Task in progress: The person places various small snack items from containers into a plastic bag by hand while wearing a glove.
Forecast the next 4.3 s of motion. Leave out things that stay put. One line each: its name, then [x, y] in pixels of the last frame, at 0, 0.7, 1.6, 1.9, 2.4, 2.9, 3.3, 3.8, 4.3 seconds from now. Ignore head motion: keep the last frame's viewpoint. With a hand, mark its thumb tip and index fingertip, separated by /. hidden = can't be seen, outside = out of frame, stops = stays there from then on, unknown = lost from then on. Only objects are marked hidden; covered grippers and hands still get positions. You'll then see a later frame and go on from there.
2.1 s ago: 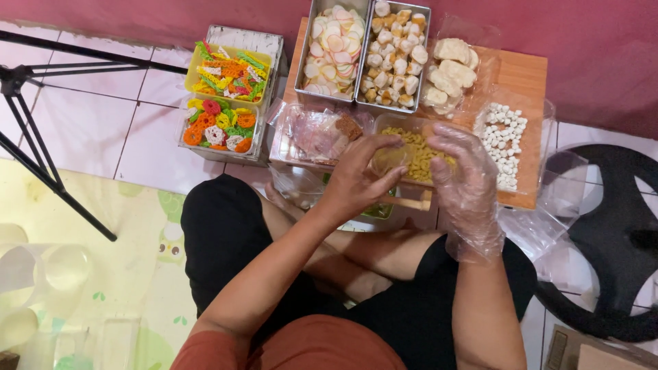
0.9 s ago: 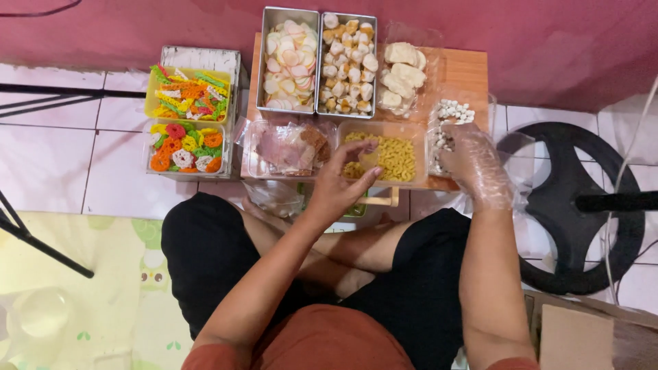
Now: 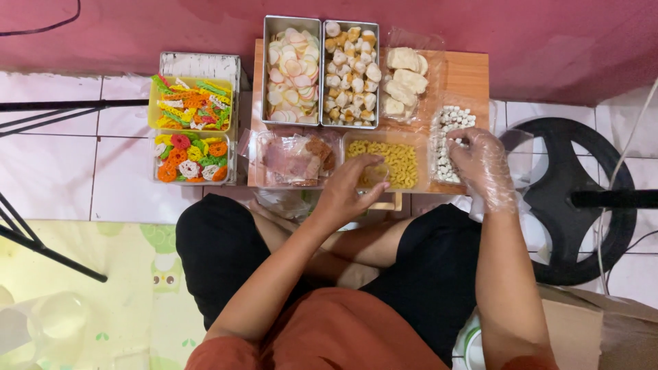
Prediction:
pinch of white snack balls: [459, 141] [400, 165] [393, 166] hidden hidden hidden hidden hidden hidden
pinch of white snack balls: hidden hidden hidden hidden hidden [461, 144] [425, 161] [398, 167] hidden
right hand: [447, 146]/[448, 137] [386, 173]/[383, 159] [380, 172]/[376, 158] [396, 163]/[392, 148] [434, 163]/[438, 144] [452, 146]/[449, 136] [413, 166]/[408, 153] [385, 173]/[380, 161] [387, 171]/[378, 163]

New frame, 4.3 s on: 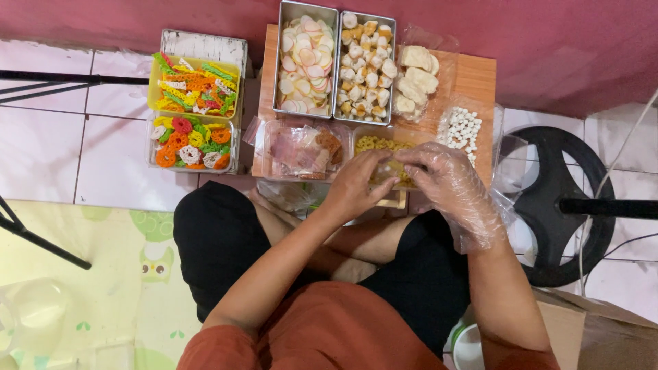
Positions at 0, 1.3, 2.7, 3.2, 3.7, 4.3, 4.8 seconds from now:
right hand: [406, 166]/[397, 158] [446, 153]/[449, 139] [401, 161]/[400, 153] [401, 165]/[405, 156] [386, 177]/[395, 172] [403, 171]/[405, 161] [448, 161]/[453, 151]

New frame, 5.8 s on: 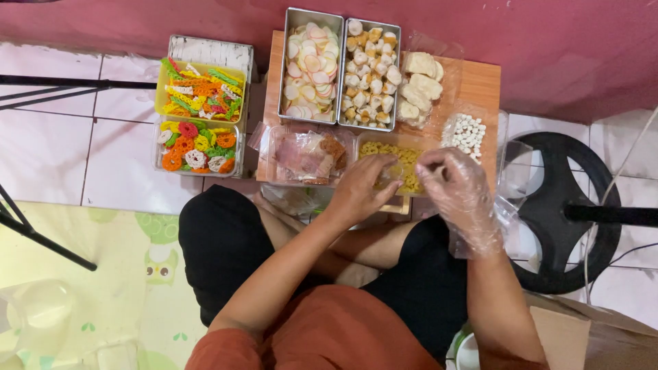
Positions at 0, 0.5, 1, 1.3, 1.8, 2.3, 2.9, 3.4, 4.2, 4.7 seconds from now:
small clear plastic bag: [389, 175] [388, 177] [384, 174] [383, 182] [361, 206] [328, 243] [289, 212] [281, 206] stops
left hand: [399, 184]/[398, 159] [395, 185]/[396, 161] [391, 181]/[388, 154] [388, 185]/[387, 163] [372, 202]/[372, 189] [324, 240]/[326, 235] [275, 216]/[275, 208] [275, 213]/[272, 212] stops
right hand: [417, 167]/[421, 162] [390, 175]/[395, 169] [412, 171]/[414, 168] [408, 181]/[411, 175] [376, 204]/[380, 202] [337, 238]/[337, 238] [308, 215]/[307, 212] [294, 205]/[293, 202] [301, 178]/[306, 163] [298, 164]/[305, 147]

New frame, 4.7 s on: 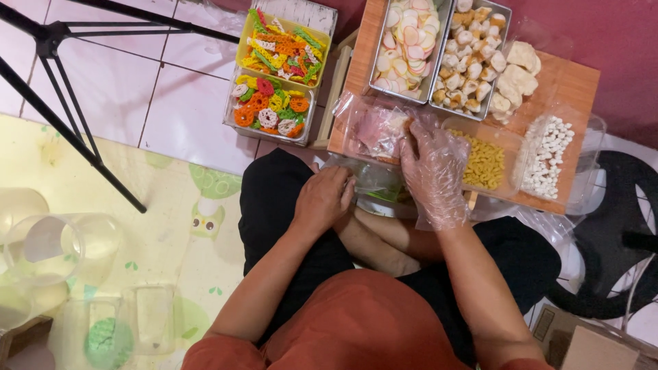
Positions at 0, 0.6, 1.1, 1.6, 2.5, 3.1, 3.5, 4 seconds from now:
sachet of red-brown seasoning: [410, 131] [407, 147] [410, 158] [360, 177] hidden hidden hidden hidden
sachet of white seasoning: hidden [399, 123] [399, 123] [399, 123] [399, 123] [399, 123] [399, 121] [417, 116]
right hand: [396, 138]/[410, 121] [418, 132]/[420, 121] [418, 153]/[426, 139] [369, 181]/[368, 169] [369, 178]/[366, 166] [400, 130]/[415, 116] [392, 129]/[405, 111] [432, 111]/[435, 107]

